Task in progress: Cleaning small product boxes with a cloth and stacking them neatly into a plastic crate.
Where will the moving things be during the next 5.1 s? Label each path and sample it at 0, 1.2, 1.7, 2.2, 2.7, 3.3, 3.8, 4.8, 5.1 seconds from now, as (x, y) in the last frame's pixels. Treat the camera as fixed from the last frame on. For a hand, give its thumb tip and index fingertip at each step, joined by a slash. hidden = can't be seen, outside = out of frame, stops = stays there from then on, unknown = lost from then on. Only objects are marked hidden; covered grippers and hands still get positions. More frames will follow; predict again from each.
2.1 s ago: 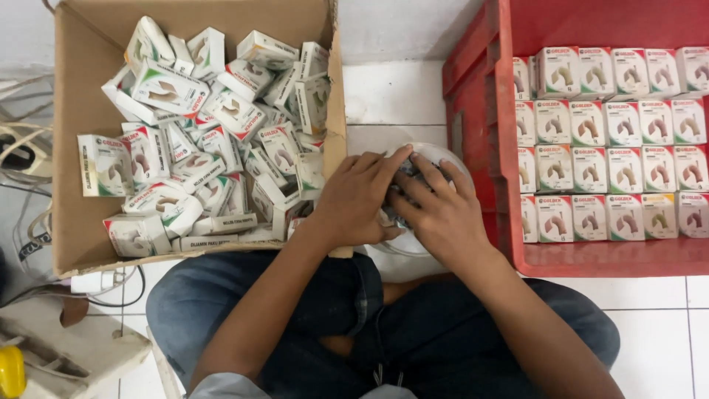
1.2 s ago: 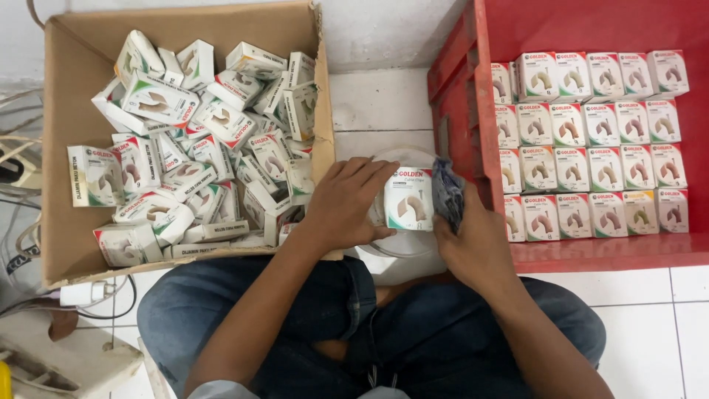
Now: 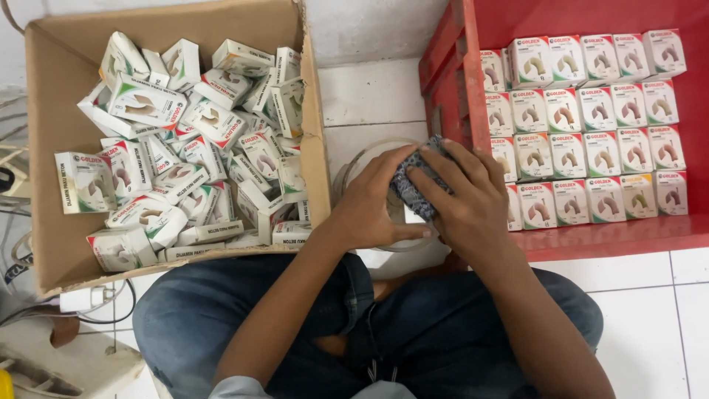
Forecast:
blue patterned cloth: (421, 180) (397, 206) (433, 183) (400, 191) (390, 190) (415, 165) (416, 180) stops
small white Golden product box: (408, 202) (388, 195) (397, 199) (386, 210) (381, 209) (368, 198) (465, 177) (494, 65) (494, 64)
left hand: (435, 233)/(417, 146) (392, 235)/(374, 166) (392, 237)/(385, 165) (388, 240)/(382, 168) (384, 235)/(376, 163) (374, 244)/(357, 156) (469, 245)/(437, 130) (529, 160)/(529, 144) (530, 158)/(527, 139)
right hand: (426, 183)/(411, 162) (414, 218)/(390, 200) (434, 211)/(430, 186) (412, 197)/(386, 182) (407, 205)/(376, 184) (423, 191)/(418, 173) (487, 198)/(498, 167) (485, 96)/(490, 81) (489, 86)/(496, 78)

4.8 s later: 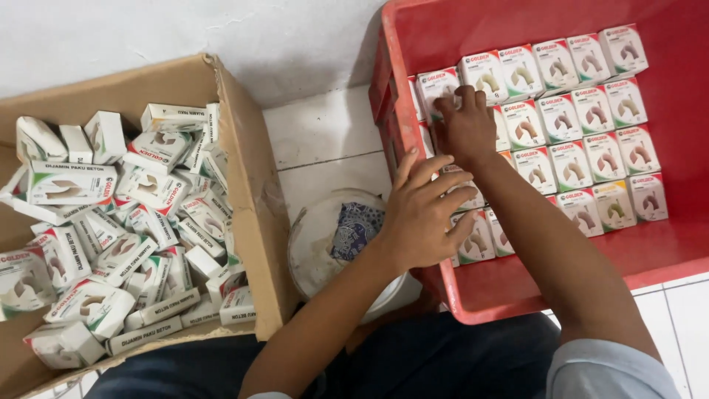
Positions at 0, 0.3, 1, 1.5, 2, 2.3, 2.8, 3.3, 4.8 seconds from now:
blue patterned cloth: (357, 231) (357, 231) (357, 231) (357, 231) (357, 231) (357, 231) (357, 231) (349, 237) (334, 239)
small white Golden product box: (207, 219) (207, 219) (207, 219) (207, 219) (207, 219) (187, 203) (166, 253) (276, 271) (319, 277)
left hand: (476, 212)/(474, 194) (475, 211)/(471, 188) (474, 225)/(478, 180) (265, 247)/(258, 200) (193, 226)/(174, 197) (196, 217)/(188, 196) (148, 291)/(108, 226) (286, 310)/(255, 237) (331, 308)/(293, 226)
right hand: (438, 122)/(441, 106) (441, 110)/(448, 102) (436, 120)/(427, 104) (446, 90)/(446, 63) (172, 229)/(161, 198) (200, 220)/(199, 194) (182, 210)/(178, 196) (345, 278)/(332, 239) (321, 268)/(302, 255)

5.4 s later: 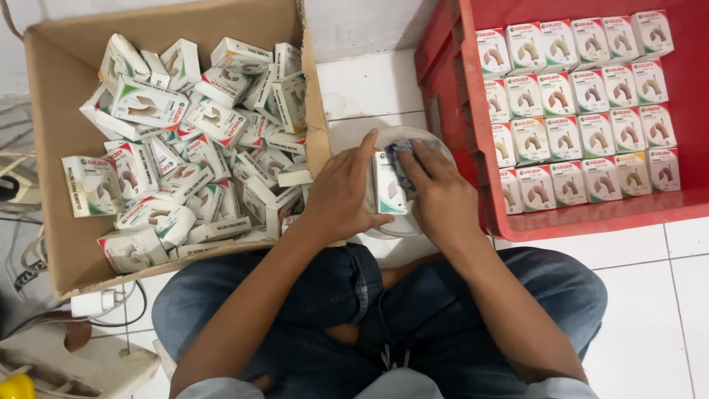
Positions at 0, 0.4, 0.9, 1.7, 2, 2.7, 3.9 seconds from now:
blue patterned cloth: (408, 163) (432, 182) (456, 183) (400, 193) (408, 160) (422, 185) (436, 198)
small white Golden product box: (392, 183) (400, 184) (407, 183) (402, 175) (395, 187) (401, 180) (502, 61)
left hand: (387, 218)/(375, 131) (387, 220)/(383, 137) (409, 229)/(422, 141) (385, 219)/(390, 144) (393, 215)/(387, 142) (391, 216)/(389, 148) (467, 165)/(460, 117)
right hand: (422, 178)/(403, 153) (440, 201)/(433, 161) (472, 198)/(465, 164) (422, 209)/(395, 200) (421, 177)/(398, 161) (436, 210)/(426, 177) (527, 72)/(538, 65)

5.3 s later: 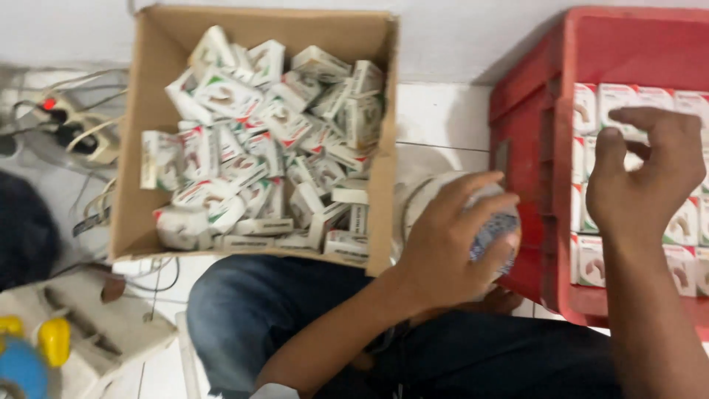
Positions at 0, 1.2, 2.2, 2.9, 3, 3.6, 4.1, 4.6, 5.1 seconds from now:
blue patterned cloth: (495, 238) (495, 238) (495, 238) (513, 200) (479, 219) (448, 228) (447, 226) (467, 259) (582, 223)
small white Golden product box: (162, 161) (144, 158) (420, 237) (449, 220) (453, 222) (452, 211) (452, 211) (456, 218) (494, 213)
left hand: (510, 232)/(513, 198) (108, 176)/(143, 180) (410, 272)/(422, 215) (438, 257)/(461, 181) (445, 258)/(460, 174) (435, 248)/(451, 169) (431, 249)/(450, 168) (435, 249)/(457, 175) (504, 255)/(521, 171)
right hand: (617, 130)/(617, 114) (161, 152)/(140, 129) (450, 224)/(448, 198) (543, 225)/(534, 192) (500, 236)/(486, 212) (451, 252)/(430, 241) (462, 250)/(434, 238) (508, 284)/(456, 260) (605, 264)/(585, 205)

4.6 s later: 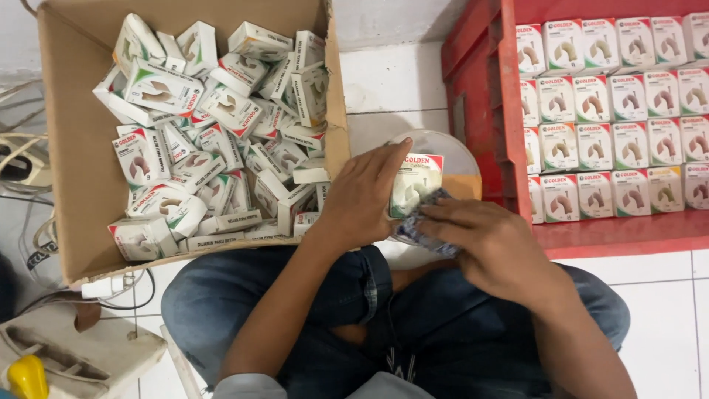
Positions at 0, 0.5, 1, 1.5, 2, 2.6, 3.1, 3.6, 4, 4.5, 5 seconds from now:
blue patterned cloth: (430, 225) (529, 171) (437, 223) (410, 180) (431, 227) (437, 193) (450, 199) stops
small white Golden product box: (417, 186) (451, 175) (409, 189) (405, 198) (412, 191) (386, 154) (557, 136) (509, 102) (489, 105) (512, 100) hidden
left hand: (402, 221)/(409, 143) (465, 215)/(466, 129) (394, 228)/(385, 155) (407, 235)/(390, 159) (400, 227)/(388, 161) (399, 199)/(351, 119) (569, 190)/(540, 84) (531, 151)/(508, 92) (543, 153)/(509, 88) (527, 170)/(502, 96) (209, 114)/(204, 96)
right hand: (471, 243)/(419, 228) (557, 207)/(532, 153) (476, 233)/(434, 214) (425, 181)/(410, 169) (453, 240)/(419, 239) (453, 233)/(446, 198) (570, 169)/(595, 136) (525, 109)/(531, 98) (495, 127)/(504, 112) (510, 105)/(534, 71) (362, 95)/(361, 115)

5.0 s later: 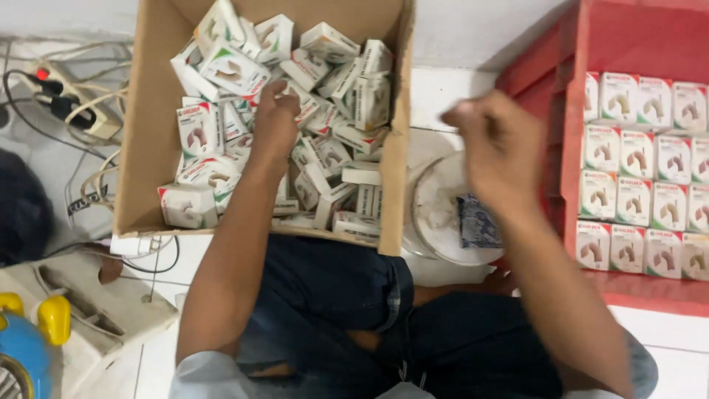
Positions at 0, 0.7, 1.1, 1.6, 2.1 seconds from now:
small white Golden product box: (297, 102) (288, 99) (295, 99) (461, 199) (471, 212)
left hand: (290, 99)/(284, 82) (278, 91)/(258, 92) (276, 91)/(273, 72) (429, 206)/(438, 150) (468, 264)/(464, 174)
right hand: (457, 106)/(451, 125) (296, 104)/(310, 90) (299, 89)/(320, 88) (473, 203)/(497, 197) (487, 225)/(501, 217)

